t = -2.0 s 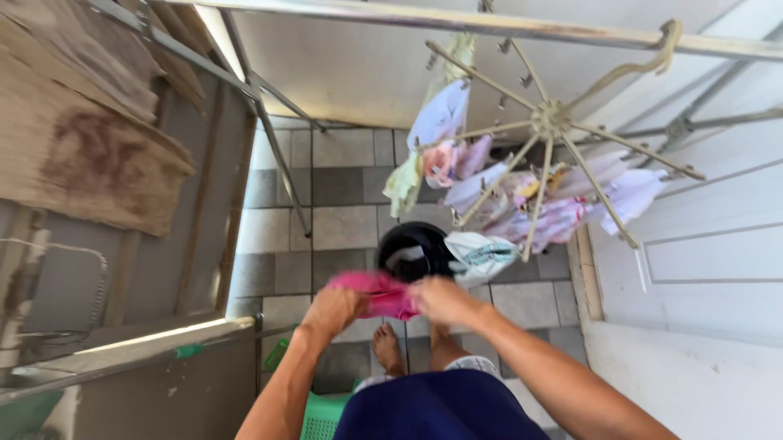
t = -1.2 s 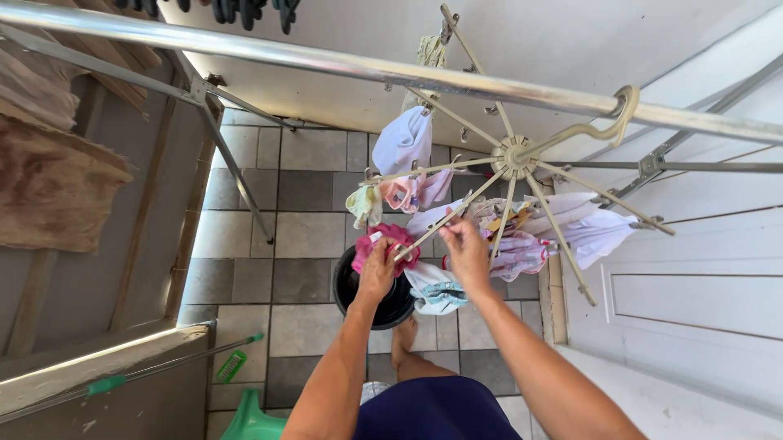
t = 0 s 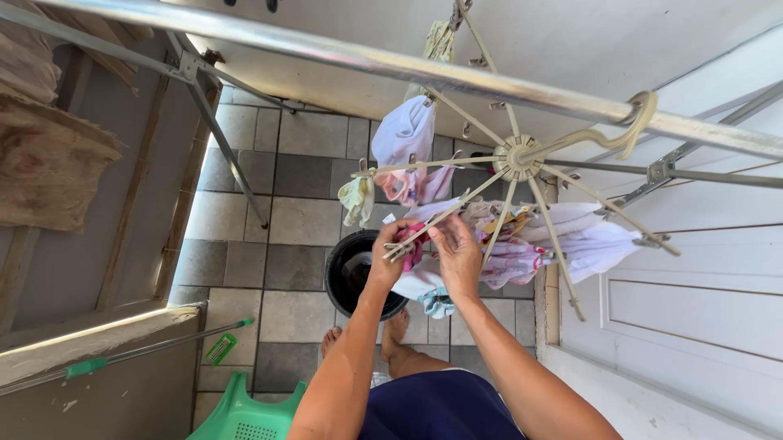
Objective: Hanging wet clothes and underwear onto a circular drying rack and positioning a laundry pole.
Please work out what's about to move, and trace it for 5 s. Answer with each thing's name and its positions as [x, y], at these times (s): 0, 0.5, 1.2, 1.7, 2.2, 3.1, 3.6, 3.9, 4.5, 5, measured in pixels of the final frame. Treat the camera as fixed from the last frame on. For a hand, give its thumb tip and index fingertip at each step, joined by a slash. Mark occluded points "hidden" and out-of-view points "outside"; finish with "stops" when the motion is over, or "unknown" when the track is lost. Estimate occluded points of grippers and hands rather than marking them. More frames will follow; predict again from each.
beige circular clip drying rack: [517, 158] [493, 159] [493, 159] [493, 159] [493, 159] [505, 148] [497, 150] [503, 149] [493, 139] [482, 134]
small pale gray cloth: [358, 260] [358, 260] [366, 267] [347, 278] [368, 299] [383, 265] [378, 272] [383, 268] [378, 262] [372, 253]
left hand: [412, 237]/[415, 225] [368, 288]/[370, 283] [301, 290]/[304, 286] [313, 298]/[314, 293] [350, 281]/[351, 282] [390, 260]/[389, 249] [387, 263]/[388, 256] [384, 260]/[382, 257] [382, 250]/[380, 251] [371, 249]/[370, 246]
right hand: [431, 229]/[438, 219] [389, 325]/[389, 320] [356, 286]/[355, 280] [343, 279]/[355, 254] [385, 298]/[388, 281] [401, 255]/[401, 236] [395, 257]/[393, 234] [395, 246]/[395, 237] [393, 245]/[398, 236] [414, 290]/[428, 274]

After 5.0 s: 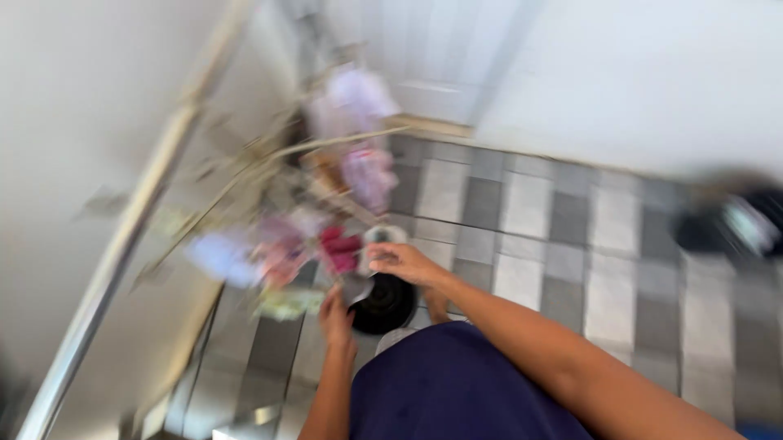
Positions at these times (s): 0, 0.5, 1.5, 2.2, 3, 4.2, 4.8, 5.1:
black plastic bucket: [730, 226] [730, 226] [730, 226] [747, 263] [604, 247] [527, 237] stops
lavender patterned underwear: hidden hidden outside outside [634, 219] [528, 229] [639, 220] [637, 242]
mint green underwear: hidden [758, 235] [758, 235] [747, 256] [619, 257] [535, 252] stops
left hand: [337, 291]/[337, 290] [491, 268]/[491, 274] [727, 230]/[717, 235] [767, 210]/[759, 217] [623, 244]/[617, 247] [529, 273]/[527, 271] [602, 231]/[588, 232] [560, 253]/[560, 256]
right hand: [373, 265]/[366, 246] [604, 300]/[594, 296] outside [771, 267]/[763, 277] [656, 268]/[659, 260] [537, 234]/[536, 227] [625, 195]/[612, 213] [618, 213]/[615, 221]

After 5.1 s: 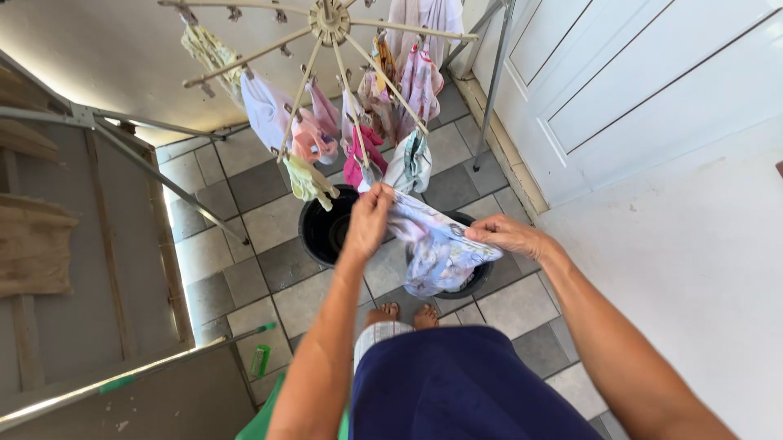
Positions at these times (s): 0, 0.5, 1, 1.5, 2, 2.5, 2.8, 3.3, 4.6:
beige circular clip drying rack: [329, 20] [329, 20] [329, 20] [329, 20] [329, 20] [329, 20] [329, 6] [326, 12] [307, 8]
lavender patterned underwear: [440, 248] [437, 234] [406, 252] [344, 206] [348, 173] [364, 140] [377, 144] [369, 114] [363, 133]
left hand: [390, 191]/[392, 202] [391, 201]/[407, 207] [367, 229]/[386, 259] [347, 201]/[358, 220] [348, 159]/[366, 172] [366, 131]/[356, 137] [361, 111]/[358, 119] [370, 112]/[359, 109] [391, 195]/[382, 187]
right hand: [467, 233]/[465, 246] [453, 220]/[429, 198] [405, 238]/[394, 234] [353, 198]/[345, 199] [364, 155]/[362, 160] [351, 91]/[376, 69] [362, 79]/[376, 70] [373, 75]/[381, 69] [450, 238]/[448, 234]

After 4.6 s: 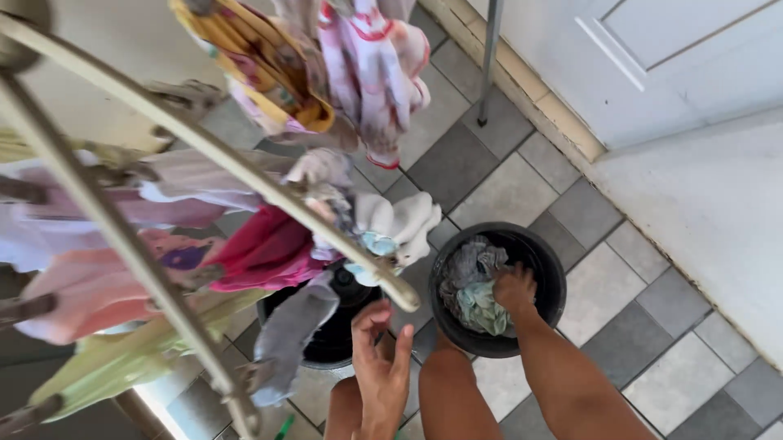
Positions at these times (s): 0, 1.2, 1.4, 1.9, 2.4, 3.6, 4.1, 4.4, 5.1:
beige circular clip drying rack: [12, 31] [12, 31] [12, 31] [12, 31] outside [86, 5] outside outside [38, 12]
gray underwear with waistband: [477, 263] [578, 320] [549, 327] [342, 379] [275, 204] [226, 173] [193, 152] [185, 147] [164, 179]
left hand: [410, 332]/[388, 317] [381, 383]/[393, 351] outside/[414, 412] [301, 354]/[288, 347] [244, 203]/[230, 200] [228, 169]/[235, 158] [225, 161]/[235, 162] [233, 150]/[239, 152] [224, 195]/[190, 159]
right hand: [502, 281]/[497, 273] outside outside [316, 316]/[322, 247] [164, 112]/[161, 67] [216, 126]/[215, 107] [219, 105]/[223, 91] [235, 112]/[242, 105] [479, 299]/[467, 289]

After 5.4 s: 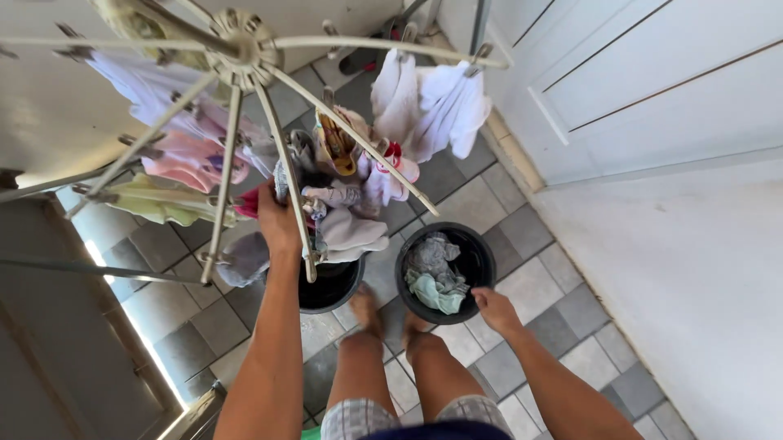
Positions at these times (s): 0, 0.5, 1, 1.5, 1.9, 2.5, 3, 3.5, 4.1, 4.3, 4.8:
beige circular clip drying rack: [243, 51] [243, 51] [243, 51] [243, 51] [243, 51] outside [243, 61] [251, 65] outside [238, 13] outside
mint green underwear: [437, 292] [436, 280] [477, 276] [485, 312] [489, 303] [547, 102] [385, 80] [370, 48] [387, 50] [218, 139] [218, 139]
left hand: [291, 195]/[275, 181] [329, 279]/[332, 277] [492, 341]/[477, 296] [490, 276]/[501, 247] [482, 279]/[461, 258] [368, 31]/[350, 6] [346, 27]/outside outside outside [206, 102]/[173, 85] [191, 180]/[165, 150]
right hand: [478, 299]/[473, 292] [455, 301]/[450, 297] [529, 286]/[513, 261] [566, 278]/[510, 280] [557, 362]/[561, 341] [500, 90]/[493, 91] [369, 33]/[372, 42] outside outside [413, 28]/[397, 32] [553, 135]/[546, 126]

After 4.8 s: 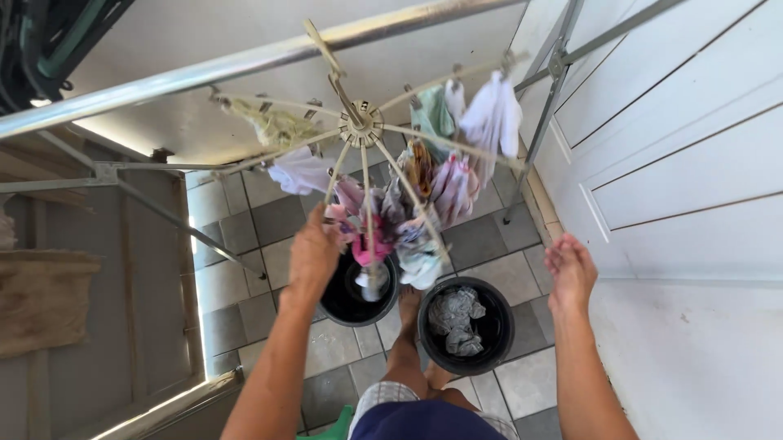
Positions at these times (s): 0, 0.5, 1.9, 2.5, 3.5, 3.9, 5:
beige circular clip drying rack: [360, 123] [348, 151] [404, 209] [386, 222] [369, 208] [372, 204] [371, 229]
gray underwear: [455, 313] [455, 313] [499, 336] [451, 376] [378, 255] [377, 254] hidden
left hand: [333, 227]/[320, 205] [423, 258]/[380, 236] [468, 299]/[481, 268] [450, 392]/[439, 372] [386, 262]/[383, 250] [391, 260]/[390, 252] [384, 249]/[360, 201]
right hand: [565, 245]/[562, 237] [540, 309]/[536, 301] [513, 342]/[522, 320] [488, 353]/[477, 357] [394, 259]/[409, 241] [397, 255]/[408, 244] [417, 294]/[419, 248]

